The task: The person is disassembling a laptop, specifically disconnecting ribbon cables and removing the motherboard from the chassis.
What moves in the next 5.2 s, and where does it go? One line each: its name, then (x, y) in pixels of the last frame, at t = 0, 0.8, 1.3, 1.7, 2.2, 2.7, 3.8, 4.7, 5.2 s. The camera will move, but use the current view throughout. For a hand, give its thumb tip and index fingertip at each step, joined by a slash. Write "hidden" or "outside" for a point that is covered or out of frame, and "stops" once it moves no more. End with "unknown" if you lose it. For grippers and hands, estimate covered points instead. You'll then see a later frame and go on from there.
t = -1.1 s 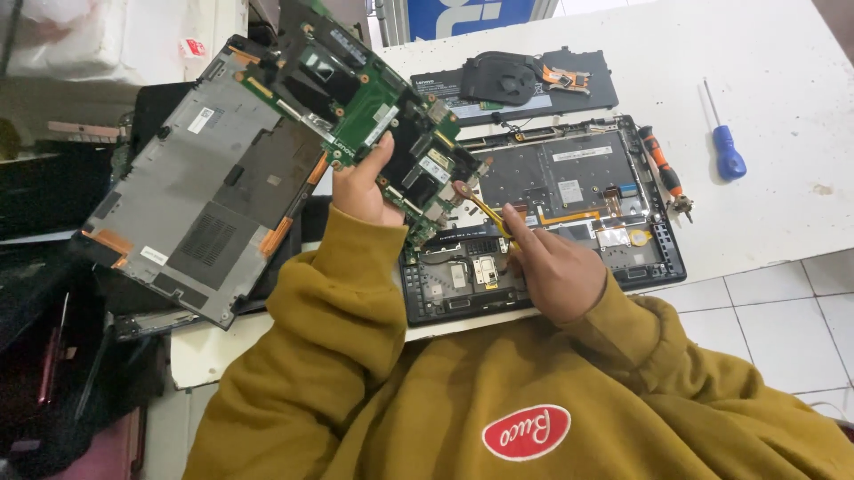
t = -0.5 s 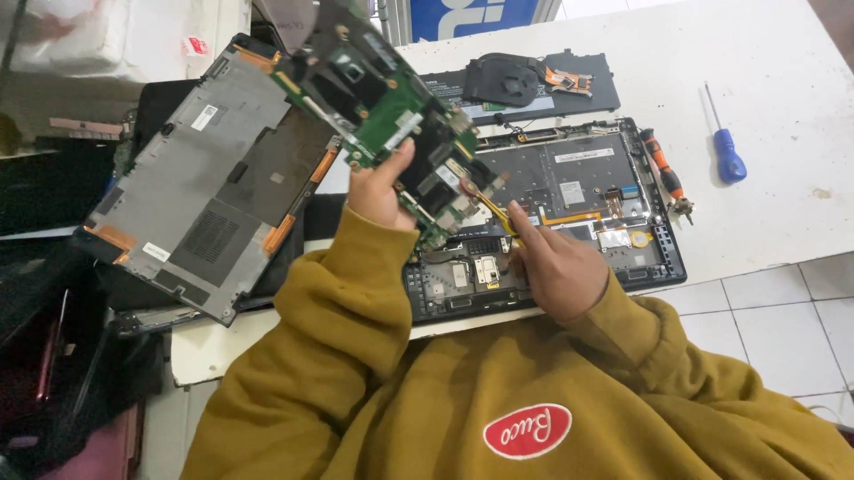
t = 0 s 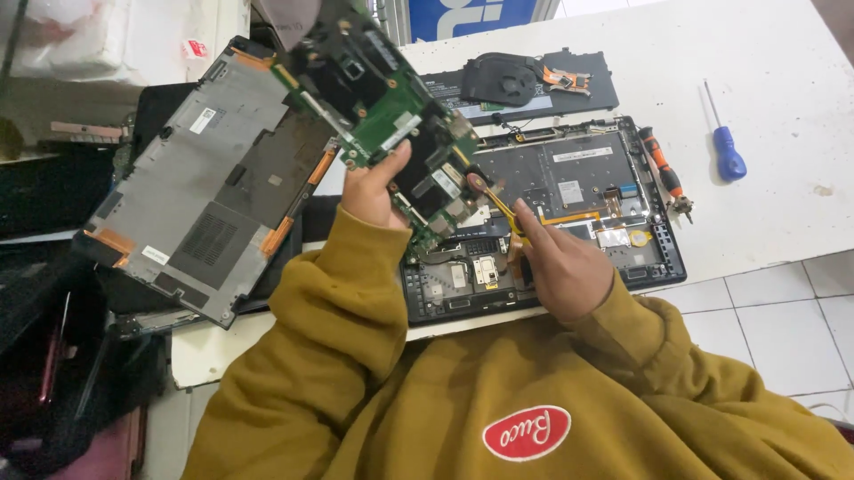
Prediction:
green and black laptop motherboard: (379, 117) (364, 118) (380, 127) (366, 121) (354, 120) (341, 117) (365, 127) (361, 123) (357, 124)
yellow toothbrush: (510, 216) (485, 239) (471, 250) (469, 245) (467, 250) (468, 253) (504, 211) (498, 224) (498, 226)
left hand: (403, 143)/(389, 129) (402, 152)/(386, 140) (388, 141)/(375, 129) (390, 128)/(392, 123) (389, 141)/(392, 138) (376, 138)/(381, 134) (390, 142)/(400, 137) stops
right hand: (527, 246)/(515, 205) (513, 263)/(497, 223) (501, 272)/(477, 238) (501, 269)/(478, 235) (498, 271)/(472, 238) (498, 275)/(475, 240) (519, 244)/(511, 206) (526, 253)/(508, 217) (528, 253)/(513, 216)

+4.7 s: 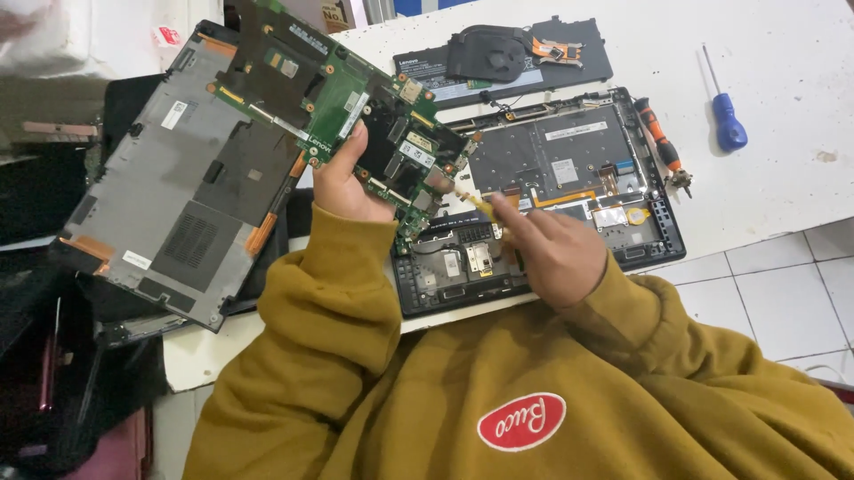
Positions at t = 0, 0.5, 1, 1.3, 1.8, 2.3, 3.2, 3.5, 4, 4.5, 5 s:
green and black laptop motherboard: (338, 109) (334, 111) (337, 108) (343, 108) (368, 107) (408, 119) (351, 106) (326, 99) (320, 97) (315, 98) (308, 98)
yellow toothbrush: (488, 209) (489, 212) (511, 186) (501, 196) (555, 174) (566, 203) (466, 229) (470, 229) (486, 192) (478, 212) (472, 223)
left hand: (367, 128)/(380, 117) (363, 129)/(385, 114) (371, 138)/(363, 127) (374, 127)/(381, 116) (392, 165)/(383, 149) (430, 178)/(431, 161) (309, 137)/(429, 99) (289, 135)/(397, 75) (280, 135)/(386, 74) (277, 135)/(379, 75) (271, 136)/(372, 75)
right hand: (518, 237)/(499, 202) (521, 238)/(503, 201) (529, 225)/(513, 188) (524, 228)/(505, 194) (564, 215)/(556, 168) (525, 217)/(524, 201) (502, 242)/(474, 210) (514, 239)/(481, 202) (512, 228)/(490, 190) (497, 235)/(479, 204) (499, 239)/(475, 209)

